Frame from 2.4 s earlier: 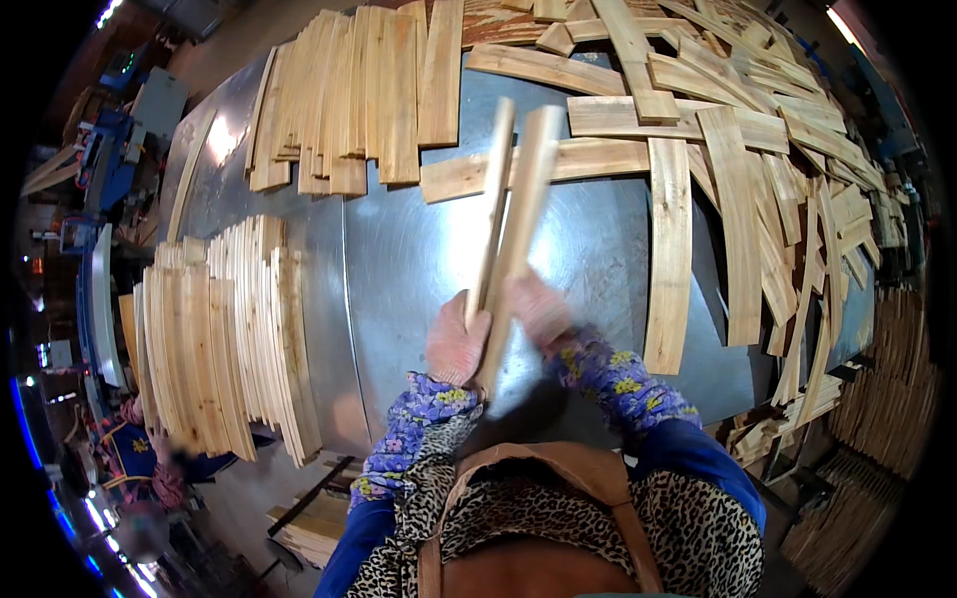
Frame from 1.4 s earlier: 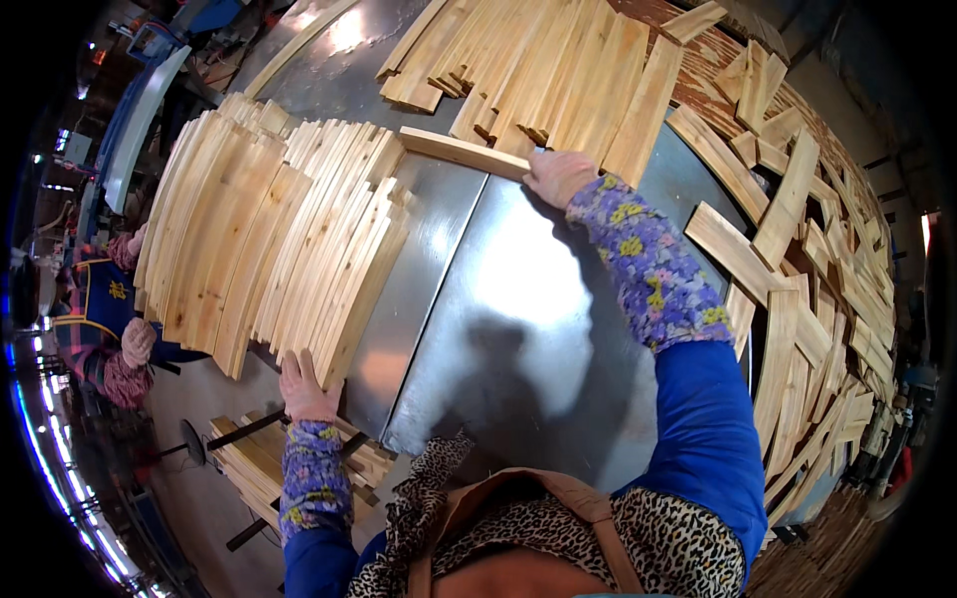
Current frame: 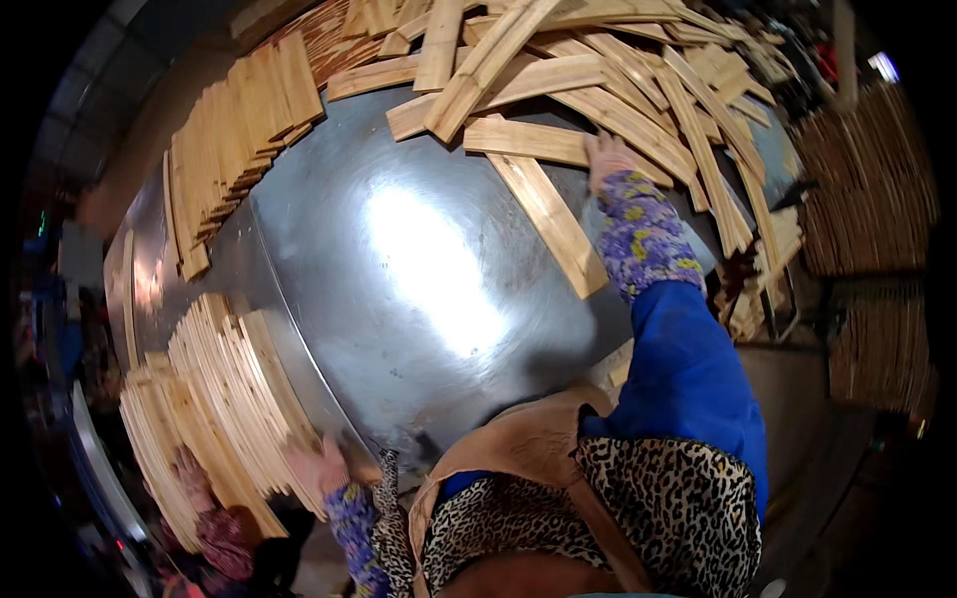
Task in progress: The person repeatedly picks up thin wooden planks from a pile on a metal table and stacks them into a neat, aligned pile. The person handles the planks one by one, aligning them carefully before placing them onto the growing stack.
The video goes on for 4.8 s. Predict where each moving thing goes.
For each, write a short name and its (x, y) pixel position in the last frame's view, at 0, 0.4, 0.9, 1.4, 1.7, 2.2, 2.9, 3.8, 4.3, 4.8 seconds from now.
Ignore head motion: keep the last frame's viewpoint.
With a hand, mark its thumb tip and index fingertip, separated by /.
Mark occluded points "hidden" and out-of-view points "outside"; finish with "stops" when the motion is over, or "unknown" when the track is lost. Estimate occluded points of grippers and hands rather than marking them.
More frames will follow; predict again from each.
wooden plank: (565, 147) (512, 226) (357, 187) (479, 163) (424, 235) (415, 233) (402, 253) (412, 287) (383, 287) (282, 398)
wooden plank: (547, 217) (547, 217) (547, 217) (547, 217) (547, 217) (547, 217) (547, 217) (522, 195) (402, 261) (303, 381)
wooden plank: (493, 63) (493, 63) (458, 64) (493, 106) (444, 190) (418, 192) (408, 232) (419, 282) (385, 281) (288, 391)
wooden plank: (501, 90) (501, 90) (501, 90) (501, 90) (494, 98) (427, 216) (415, 242) (425, 279) (393, 273) (292, 387)
wooden plank: hidden hidden hidden hidden hidden hidden (467, 82) (430, 276) (398, 267) (298, 384)
wooden plank: hidden hidden hidden hidden hidden hidden hidden hidden (412, 53) (414, 16)
left hand: (331, 434)/(291, 430) (556, 268)/(549, 254) (385, 222)/(370, 224) (486, 228)/(471, 232) (456, 280)/(453, 281) (429, 275)/(474, 251) (404, 303)/(456, 285) (420, 331)/(460, 314) (412, 350)/(418, 332) (372, 473)/(327, 490)
right hand: (595, 167)/(587, 133) (538, 219)/(532, 221) (454, 125)/(435, 95) (504, 186)/(456, 164) (567, 108)/(549, 79) (419, 96)/(425, 113) (475, 97)/(479, 110) (534, 232)/(540, 187) (435, 275)/(431, 283) (390, 13)/(391, 22)

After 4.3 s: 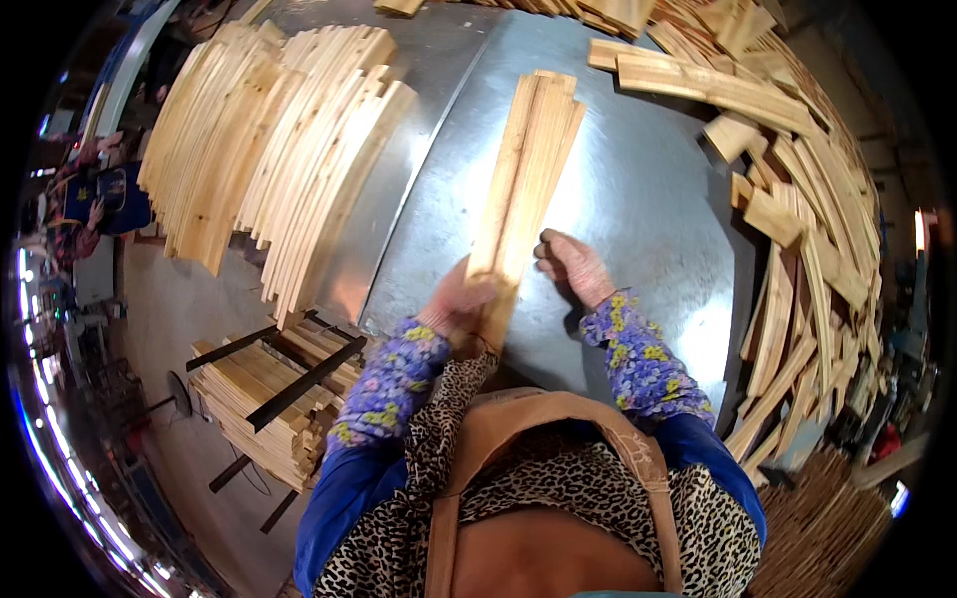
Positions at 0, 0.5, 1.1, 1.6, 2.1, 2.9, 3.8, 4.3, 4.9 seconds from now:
wooden plank: (511, 202) (334, 188) hidden hidden hidden hidden hidden hidden hidden
wooden plank: (544, 202) (365, 194) hidden hidden hidden hidden hidden hidden hidden
wooden plank: (522, 202) (345, 189) hidden hidden hidden hidden hidden hidden hidden
wooden plank: (529, 202) (352, 190) hidden hidden hidden hidden hidden hidden hidden
wooden plank: (537, 202) (359, 192) hidden hidden hidden hidden hidden hidden hidden
wooden plank: (715, 87) (745, 69) (672, 236) (425, 246) (364, 249) hidden hidden hidden hidden
wooden plank: hidden (728, 44) (679, 249) (590, 221) hidden hidden hidden hidden hidden
wooden plank: hidden hidden hidden hidden hidden (743, 398) (757, 382) (773, 356) (574, 259)
wooden plank: hidden hidden hidden hidden hidden (774, 486) (785, 448) (785, 386) (602, 274)
wooden plank: hidden hidden hidden hidden hidden hidden hidden (837, 349) (767, 320)
left hand: (484, 271)/(495, 259) (336, 314)/(289, 291) (577, 313)/(576, 292) (378, 354)/(371, 344) (345, 353)/(314, 316) (721, 430)/(719, 404) (761, 411)/(752, 384) (778, 381)/(766, 364) (571, 246)/(608, 273)
right hand: (552, 236)/(538, 236) (735, 47)/(721, 49) (654, 276)/(631, 253) (586, 216)/(612, 198) (468, 295)/(488, 246) (737, 427)/(730, 413) (762, 458)/(778, 458) (763, 374)/(749, 361) (721, 313)/(706, 309)

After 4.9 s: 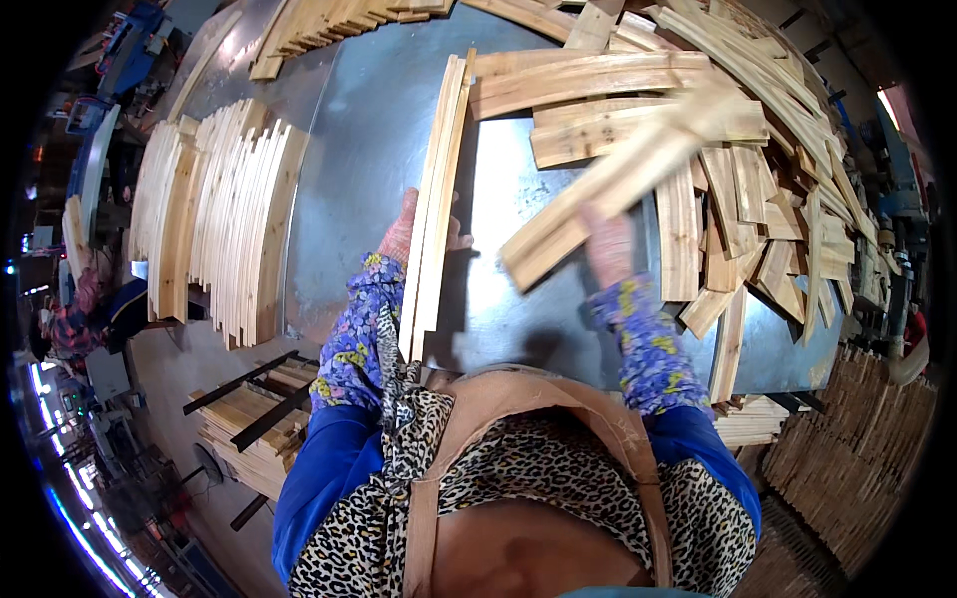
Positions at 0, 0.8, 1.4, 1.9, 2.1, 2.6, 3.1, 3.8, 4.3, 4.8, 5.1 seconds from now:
wooden plank: (431, 202) (287, 218) hidden hidden hidden hidden hidden hidden hidden hidden hidden
wooden plank: (446, 202) (296, 209) hidden hidden hidden hidden hidden hidden hidden hidden hidden
wooden plank: (621, 182) (307, 198) hidden hidden hidden hidden hidden hidden hidden hidden hidden
wooden plank: hidden (541, 164) (318, 195) (311, 210) hidden hidden hidden hidden hidden hidden hidden
wooden plank: hidden (627, 81) (627, 81) (627, 81) (627, 81) (598, 103) (435, 197) (425, 223) (332, 243) (304, 233) hidden
pair of wooden planks: hidden (550, 76) (550, 76) (550, 76) (550, 76) (548, 134) (401, 198) (408, 214) (322, 244) (291, 231) hidden
wooden plank: hidden hidden hidden hidden hidden hidden hidden (653, 93) (653, 93) (517, 59) (520, 66)
wooden plank: hidden hidden hidden hidden hidden hidden hidden (417, 131) (417, 131) (467, 70) (500, 93)
left hand: (405, 186)/(458, 201) (306, 278)/(275, 246) (276, 282)/(268, 269) (298, 289)/(264, 258) (394, 176)/(375, 137) (523, 158)/(500, 159) (409, 225)/(451, 233) (404, 313)/(379, 273) (283, 300)/(265, 274) (444, 146)/(418, 100) (458, 183)/(446, 113)
right hand: (583, 201)/(580, 207) (531, 169)/(529, 168) (292, 303)/(308, 259) (566, 165)/(562, 178) (595, 150)/(590, 159) (564, 171)/(577, 159) (445, 253)/(470, 244) (409, 223)/(473, 190) (333, 281)/(369, 228) (521, 131)/(517, 139) (532, 138)/(538, 135)

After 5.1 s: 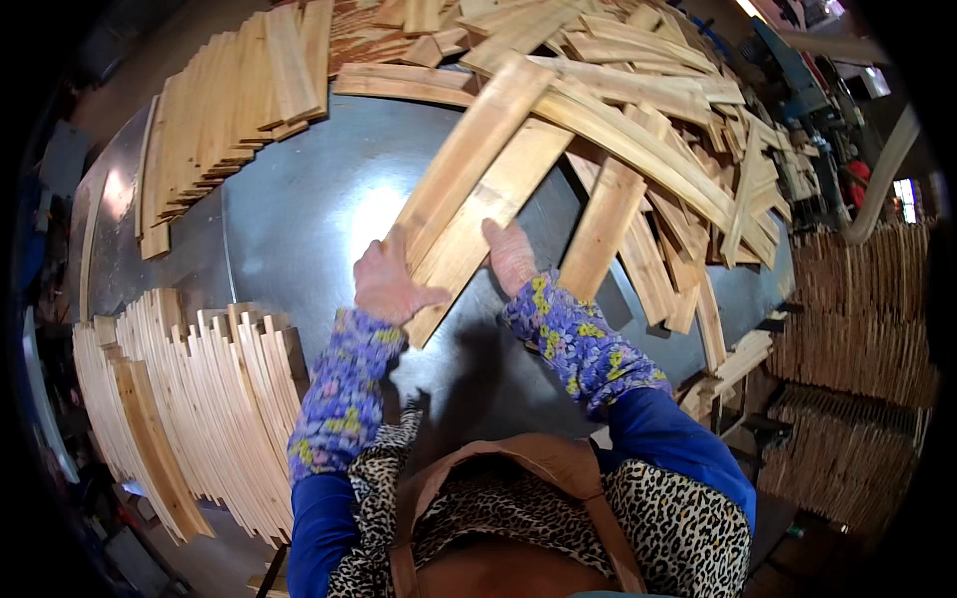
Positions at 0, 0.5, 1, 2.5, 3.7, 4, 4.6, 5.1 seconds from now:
wooden plank: (461, 161) (361, 275) (313, 361) (314, 389) hidden hidden hidden hidden
wooden plank: (490, 224) (410, 329) (338, 376) (329, 379) hidden hidden hidden hidden
wooden plank: (661, 161) (661, 161) (454, 246) (436, 304) (490, 269) (454, 322) (390, 355) (349, 371)
wooden plank: (601, 227) (601, 227) (601, 227) (601, 227) (518, 280) (531, 296) stops
wooden plank: hidden hidden hidden hidden (622, 135) (570, 138) (563, 161) (525, 215)
left hand: (439, 296)/(396, 229) (434, 392)/(389, 371) (389, 465)/(345, 456) (356, 472)/(322, 456) (481, 345)/(459, 333) (432, 373)/(472, 363) (409, 400)/(388, 396) (392, 395)/(366, 378)
right hand: (483, 222)/(483, 214) (438, 364)/(430, 320) (494, 248)/(495, 233) (459, 306)/(459, 304) (540, 289)/(533, 256) (595, 164)/(588, 114) (470, 255)/(473, 276) (456, 258)/(460, 259)

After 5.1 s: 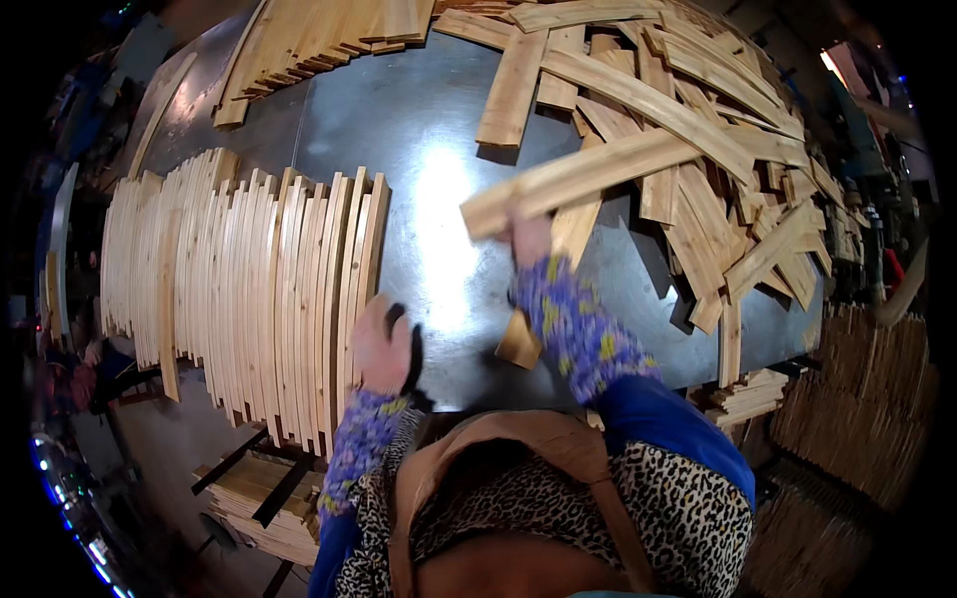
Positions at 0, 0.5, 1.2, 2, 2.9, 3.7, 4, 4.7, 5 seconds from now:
wooden plank: (580, 178) (387, 260) (368, 281) hidden hidden hidden hidden hidden hidden
wooden plank: (511, 87) (511, 87) (427, 222) (444, 213) (439, 246) (440, 259) (397, 285) hidden hidden
wooden plank: (562, 66) (562, 66) (562, 66) (562, 66) (596, 54) (606, 131) (415, 262) hidden hidden
bundle of wooden planks: hidden hidden hidden hidden hidden hidden (360, 307) (345, 327) (357, 325)
left hand: (402, 319)/(381, 296) (379, 347)/(362, 322) (440, 295)/(403, 257) (428, 243)/(438, 244) (414, 267)/(463, 281) (447, 318)/(415, 294) (416, 366)/(385, 337) (273, 398)/(259, 409) (310, 424)/(316, 427)
right hand: (502, 203)/(506, 208) (530, 148)/(522, 160) (642, 126)/(649, 97) (544, 101)/(570, 71) (547, 114)/(588, 89) (578, 220)/(602, 183) (427, 393)/(426, 350) (418, 320)/(439, 279) (438, 296)/(449, 263)

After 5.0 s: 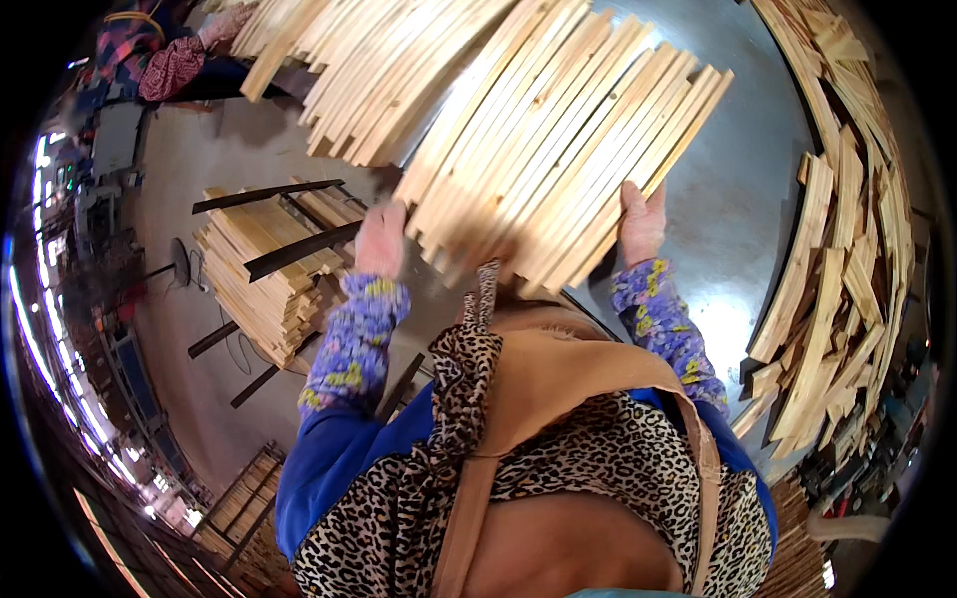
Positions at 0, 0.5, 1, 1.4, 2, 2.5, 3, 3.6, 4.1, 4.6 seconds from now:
bundle of wooden planks: (550, 147) (603, 183) (692, 102) (693, 146) (598, 145) (607, 143) (607, 143) (594, 138) (601, 118) (601, 118)
left hand: (405, 205)/(398, 213) (544, 150)/(521, 124) (591, 24)/outside (582, 119)/(595, 81) (487, 163)/(478, 139) (603, 254)/(586, 203) (601, 234)/(594, 209) (513, 153)/(501, 125) (615, 159)/(596, 123) (457, 35)/(423, 16)
right hand: (632, 183)/(652, 166) (681, 161)/(680, 157) (825, 142)/(832, 122) (724, 222)/(737, 189) (602, 235)/(632, 215) (702, 135)/(723, 119) (740, 104)/(751, 92) (603, 199)/(606, 195) (848, 230)/(839, 221) (757, 262)/(753, 256)

